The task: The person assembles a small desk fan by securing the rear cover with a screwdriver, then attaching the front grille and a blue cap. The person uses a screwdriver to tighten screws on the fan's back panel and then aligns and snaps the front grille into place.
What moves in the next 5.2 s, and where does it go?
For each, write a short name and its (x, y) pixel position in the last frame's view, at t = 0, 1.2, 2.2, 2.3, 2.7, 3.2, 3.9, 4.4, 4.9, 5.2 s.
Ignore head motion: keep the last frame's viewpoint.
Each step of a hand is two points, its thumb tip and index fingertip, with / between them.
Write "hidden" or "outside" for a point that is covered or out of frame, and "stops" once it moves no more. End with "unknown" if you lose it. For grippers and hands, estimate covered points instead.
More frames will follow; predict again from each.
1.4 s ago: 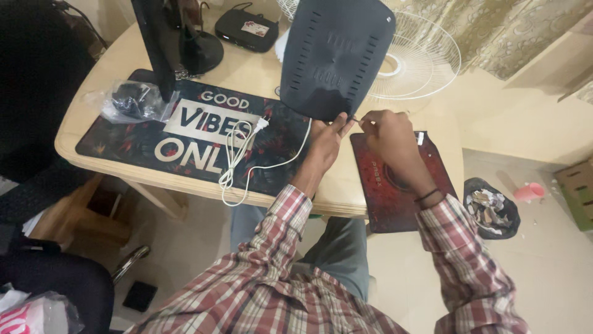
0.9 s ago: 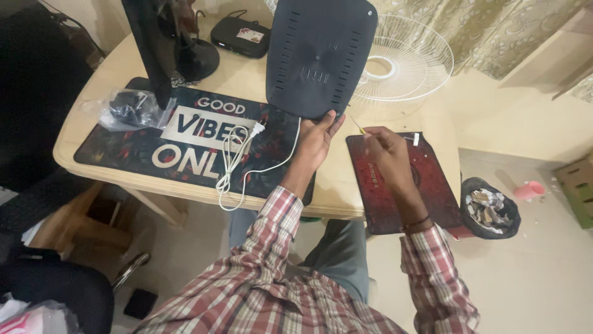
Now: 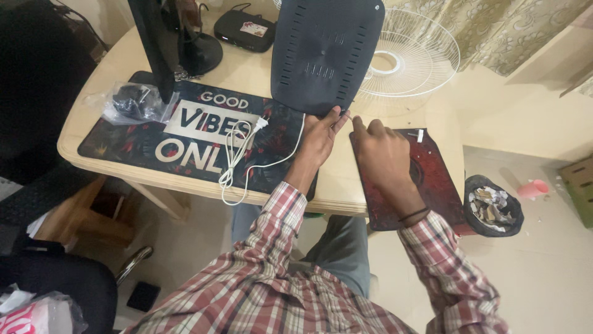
right hand: (355, 136)/(357, 119) (371, 129)/(356, 130) (353, 137)/(353, 120) (352, 135)/(351, 118) (352, 135)/(349, 119) (351, 133)/(355, 128) (361, 127)/(347, 133) (357, 139)/(357, 121) (354, 137)/(354, 118) (352, 132)/(354, 117)

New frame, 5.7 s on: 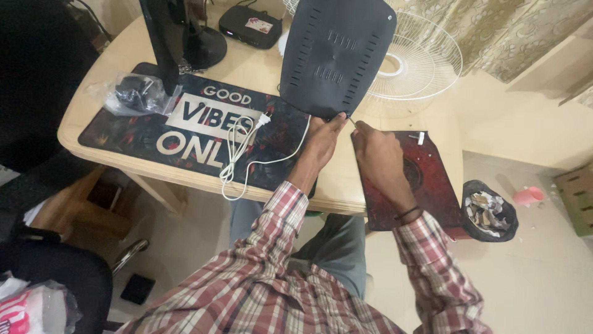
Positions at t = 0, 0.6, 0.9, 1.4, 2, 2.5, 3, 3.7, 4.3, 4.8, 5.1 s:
left hand: (344, 116)/(344, 109) (339, 114)/(340, 106) (339, 113)/(341, 102) (336, 114)/(333, 101) (336, 115)/(333, 103) (338, 116)/(333, 106) (339, 117)/(337, 111) (338, 116)/(338, 108) (338, 117)/(339, 112) (339, 117)/(341, 117) (339, 124)/(337, 113)
right hand: (357, 132)/(357, 129) (371, 131)/(362, 127) (364, 140)/(365, 124) (353, 139)/(354, 122) (357, 142)/(354, 124) (355, 140)/(355, 120) (353, 130)/(353, 128) (363, 141)/(369, 135) (357, 138)/(359, 127) (355, 144)/(356, 125) (355, 131)/(358, 130)

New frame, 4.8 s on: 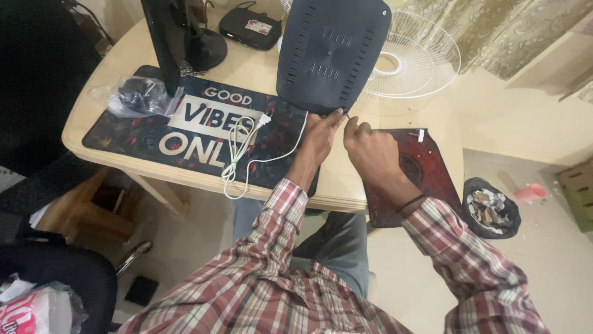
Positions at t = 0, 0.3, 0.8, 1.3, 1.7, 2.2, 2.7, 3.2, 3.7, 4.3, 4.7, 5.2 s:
yellow-handled screwdriver: (359, 127) (366, 125) (358, 137) (364, 138) (358, 132) (355, 132) (354, 130) (352, 133) (357, 134) (360, 137) (359, 133) (354, 131)
left hand: (341, 112)/(342, 112) (340, 119)/(338, 107) (340, 114)/(337, 103) (336, 112)/(336, 99) (337, 113)/(337, 102) (336, 116)/(337, 104) (336, 113)/(339, 103) (338, 115)/(337, 101) (339, 113)/(343, 105) (336, 114)/(338, 100) (337, 116)/(338, 100) (338, 117)/(340, 105)
right hand: (356, 139)/(357, 119) (357, 125)/(360, 124) (366, 135)/(352, 137) (360, 138)/(362, 128) (357, 136)/(357, 123) (353, 138)/(352, 123) (355, 139)/(353, 122) (345, 134)/(351, 135) (356, 130)/(344, 132) (355, 137)/(356, 124) stops

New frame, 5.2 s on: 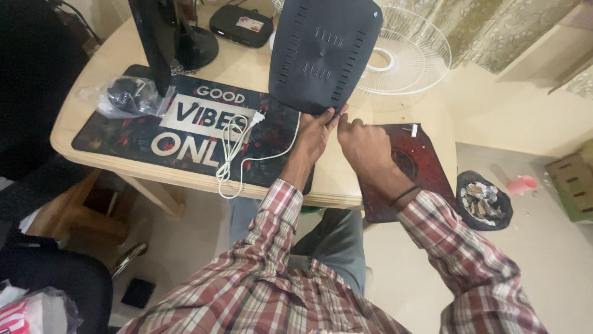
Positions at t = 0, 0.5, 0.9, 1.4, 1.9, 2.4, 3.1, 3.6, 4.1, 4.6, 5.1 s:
blue and white desk fan with black-bottomed base: (324, 51) (321, 52) (317, 44) (317, 40) (318, 44) (323, 44) (323, 46) (323, 43) (323, 47) (326, 47) (326, 51)
yellow-handled screwdriver: (350, 124) (351, 125) (362, 128) (349, 122) (349, 122) (352, 117) (357, 120) (355, 118) (353, 121) (347, 123) (347, 124)
left hand: (334, 110)/(336, 99) (330, 110)/(332, 97) (322, 100)/(325, 89) (320, 95)/(324, 87) (321, 97)/(325, 88) (327, 99)/(329, 92) (327, 99)/(327, 91) (327, 98)/(326, 88) (328, 100)/(329, 95) (328, 102)/(333, 98) (326, 102)/(323, 92)
right hand: (350, 132)/(349, 117) (347, 121)/(344, 127) (363, 130)/(362, 127) (347, 127)/(347, 113) (349, 127)/(345, 113) (354, 127)/(354, 112) (353, 132)/(353, 113) (359, 130)/(355, 109) (356, 132)/(352, 112) (350, 131)/(349, 111) (347, 130)/(349, 114)

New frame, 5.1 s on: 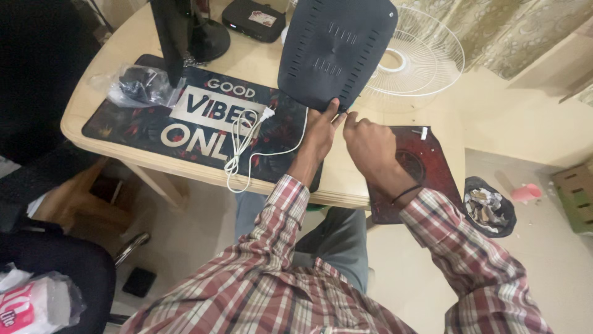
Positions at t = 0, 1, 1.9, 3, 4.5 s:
yellow-handled screwdriver: (357, 124) (363, 130) (365, 127) (361, 130) (379, 152)
left hand: (336, 101)/(333, 91) (331, 99)/(329, 90) (336, 99)/(330, 91) (337, 104)/(340, 109) (334, 115)/(336, 114)
right hand: (356, 130)/(358, 114) (365, 124)/(357, 126) (360, 125)/(362, 116) (356, 131)/(361, 124) (383, 145)/(368, 144)

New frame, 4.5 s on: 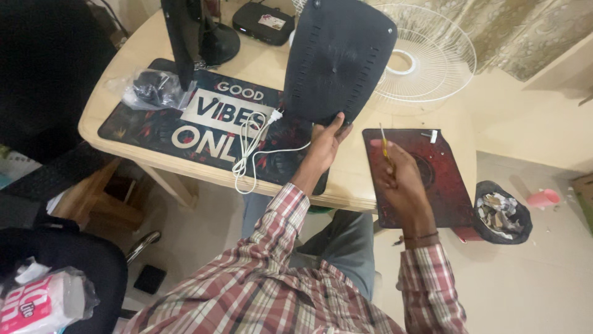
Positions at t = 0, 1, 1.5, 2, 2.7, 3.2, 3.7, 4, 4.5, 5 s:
blue and white desk fan with black-bottomed base: (339, 60) (330, 76) (338, 78) (338, 78) (336, 70) (334, 65) (326, 66) (312, 64) (321, 82) (327, 91)
yellow-handled screwdriver: (385, 153) (397, 180) (420, 172) (406, 160) (405, 154) (404, 148) stops
left hand: (342, 115)/(344, 114) (333, 145)/(341, 148) (349, 156)/(356, 152) (349, 134)/(351, 124) (306, 75)/(304, 60) (296, 62)/(293, 63) (277, 58)/(281, 75) (250, 59)/(254, 74) (229, 68)/(234, 88) (236, 38)/(234, 59)
right hand: (390, 146)/(374, 145) (387, 162)/(379, 157) (401, 170)/(402, 150) (402, 162)/(402, 156) (388, 128)/(395, 116) (391, 99)/(380, 106) (358, 89)/(350, 88) (356, 87)/(351, 83) (374, 114)/(370, 108) (366, 137)/(362, 130)

